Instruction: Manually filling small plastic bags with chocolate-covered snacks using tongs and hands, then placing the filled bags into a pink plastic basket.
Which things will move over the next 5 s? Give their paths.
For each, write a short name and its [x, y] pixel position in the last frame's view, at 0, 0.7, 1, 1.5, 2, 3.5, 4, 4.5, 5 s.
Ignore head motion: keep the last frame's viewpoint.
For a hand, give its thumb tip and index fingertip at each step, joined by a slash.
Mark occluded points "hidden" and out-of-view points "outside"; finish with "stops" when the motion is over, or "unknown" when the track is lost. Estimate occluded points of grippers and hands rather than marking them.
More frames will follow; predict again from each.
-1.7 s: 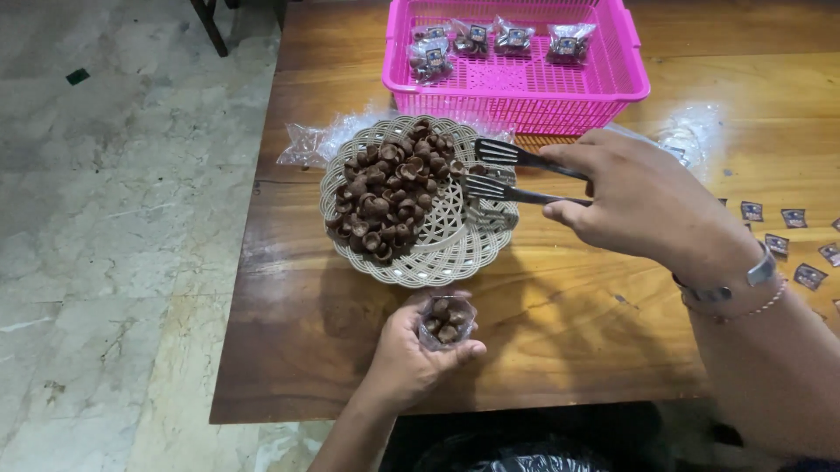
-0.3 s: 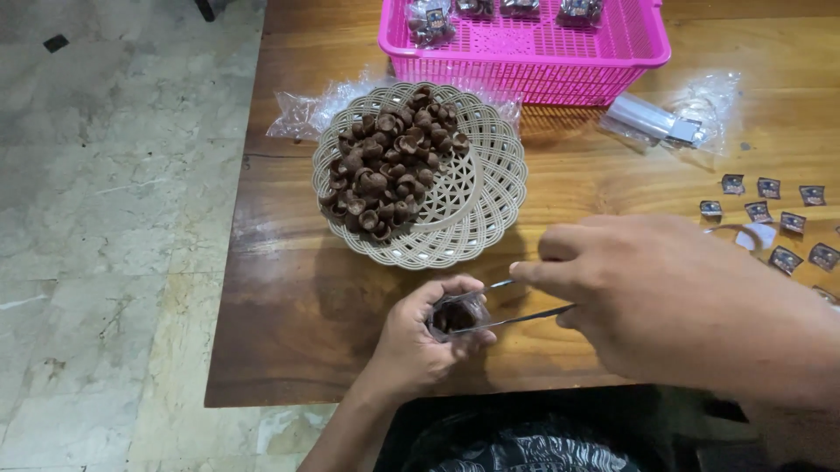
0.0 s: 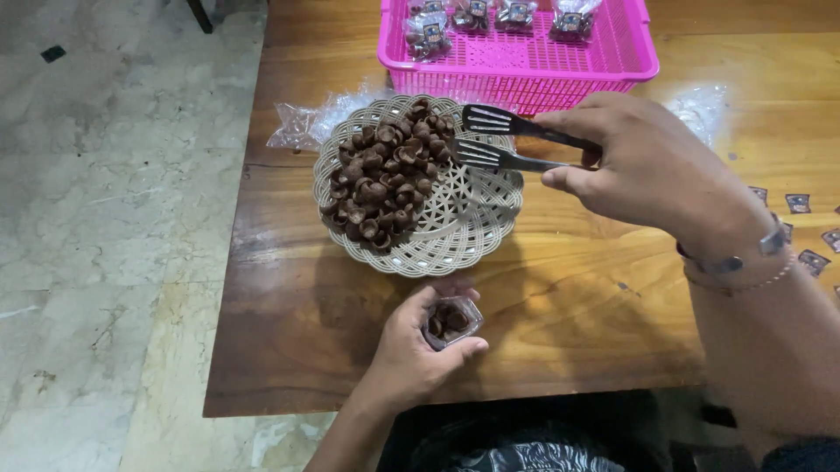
slotted metal tongs: [528, 146] [518, 166] [544, 250] [534, 215] [503, 223] [533, 208] [534, 270] [529, 186] [552, 288]
right hand: [546, 179]/[534, 119] [541, 198]/[519, 147] [581, 274]/[539, 227] [561, 252]/[521, 188] [533, 243]/[494, 208] [560, 241]/[530, 185] [556, 304]/[510, 243] [553, 208]/[529, 168] [573, 326]/[538, 257]

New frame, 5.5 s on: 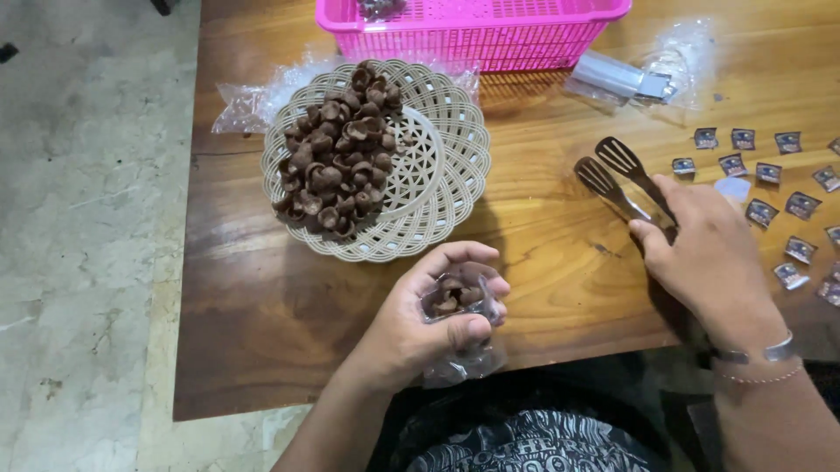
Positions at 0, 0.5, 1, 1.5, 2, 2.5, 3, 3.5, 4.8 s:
slotted metal tongs: [639, 199] [655, 213] stops
small clear bag of chocolate snacks: [459, 315] [514, 305] [518, 320] [501, 328] [499, 296] [485, 303] [483, 305] [480, 312] [489, 309]
left hand: [487, 327]/[491, 259] [543, 331]/[532, 246] [507, 293]/[502, 299] [511, 299]/[522, 289] [504, 327]/[504, 270] [503, 325]/[501, 287] [477, 326]/[496, 267] [495, 339]/[494, 252] [488, 308]/[496, 263]
right hand: [639, 222]/[657, 181] [545, 308]/[530, 307] [543, 304]/[541, 314] [526, 321]/[526, 326] [536, 304]/[530, 309] [522, 311]/[522, 311] [513, 304]/[518, 314] [499, 311]/[486, 305] [504, 329]/[494, 320]

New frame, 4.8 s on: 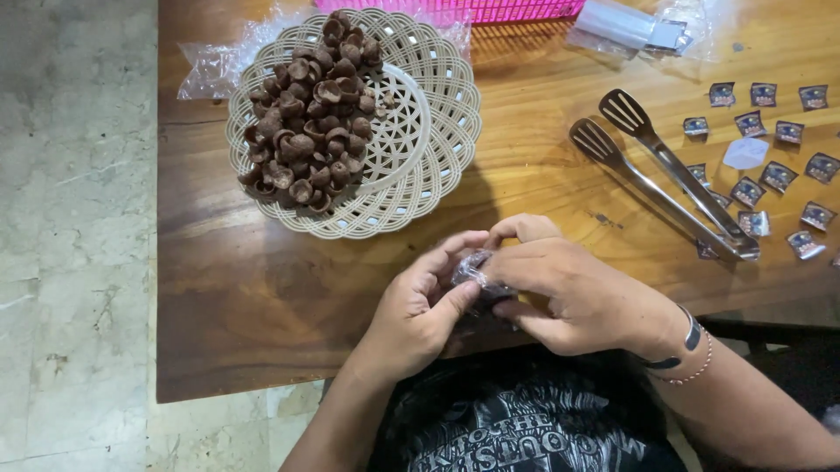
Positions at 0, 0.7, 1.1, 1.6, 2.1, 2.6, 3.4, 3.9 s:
small clear bag of chocolate snacks: [479, 286] [485, 293] [486, 296] [501, 290] [553, 306] [557, 305] [550, 294] [564, 290]
empty clear plastic bag: hidden hidden hidden [497, 279] [544, 281] [570, 265] [595, 220] [609, 195]
left hand: [479, 285]/[487, 237] [479, 287]/[487, 238] [488, 309]/[491, 230] [486, 289]/[493, 261] [543, 291]/[524, 292] [619, 212]/[588, 192] [604, 176]/[559, 203] [658, 167]/[595, 125]
right hand: [495, 307]/[484, 298] [498, 276]/[490, 268] [512, 272]/[502, 273] [482, 311]/[487, 233] [509, 325]/[516, 325] [555, 326]/[534, 292] [545, 311]/[529, 271] [562, 306]/[544, 274]

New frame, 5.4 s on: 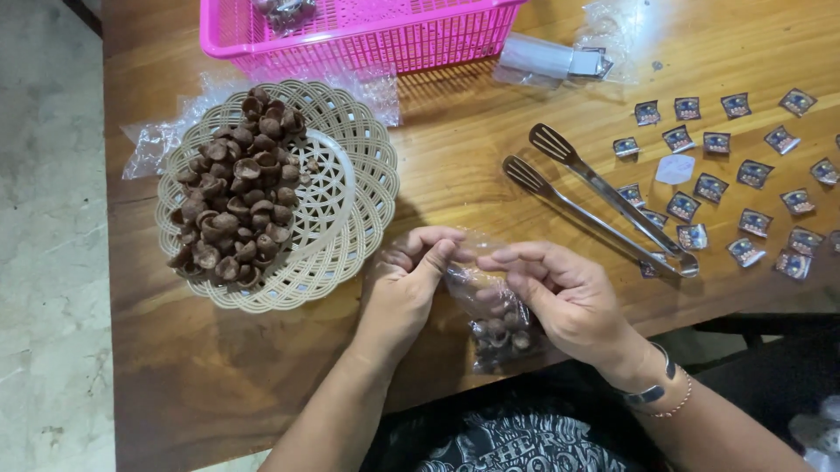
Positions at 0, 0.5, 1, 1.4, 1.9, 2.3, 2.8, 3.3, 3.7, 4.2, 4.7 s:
left hand: [460, 238]/[473, 237] [436, 235]/[456, 229] [467, 274]/[459, 230] [457, 245]/[464, 249] [487, 281]/[472, 243] [485, 286]/[473, 243] [466, 301]/[495, 285] [473, 286]/[489, 271] [487, 297]/[489, 265] [484, 291]/[483, 267] [479, 355]/[488, 313]
right hand: [505, 277]/[486, 254] [506, 278]/[491, 283] [511, 285]/[497, 286] [505, 291]/[488, 297] [508, 287]/[493, 284] [493, 264]/[484, 255] [505, 263]/[489, 259] [501, 286]/[507, 276] [501, 265]/[504, 241] [501, 274]/[493, 260] [504, 300]/[491, 316]

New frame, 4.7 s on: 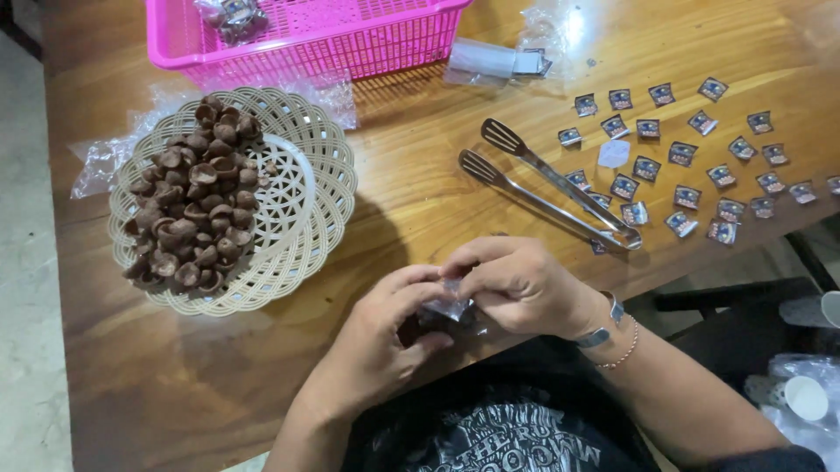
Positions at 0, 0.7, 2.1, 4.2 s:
small clear bag of chocolate snacks: [449, 312] [445, 308] [433, 301] outside
left hand: [446, 338]/[450, 296] [449, 335]/[446, 303] [434, 310]/[439, 290] [357, 348]/[357, 331]
right hand: [464, 281]/[453, 297] [570, 140]/[578, 150] [459, 336]/[442, 315] [329, 105]/[272, 65]

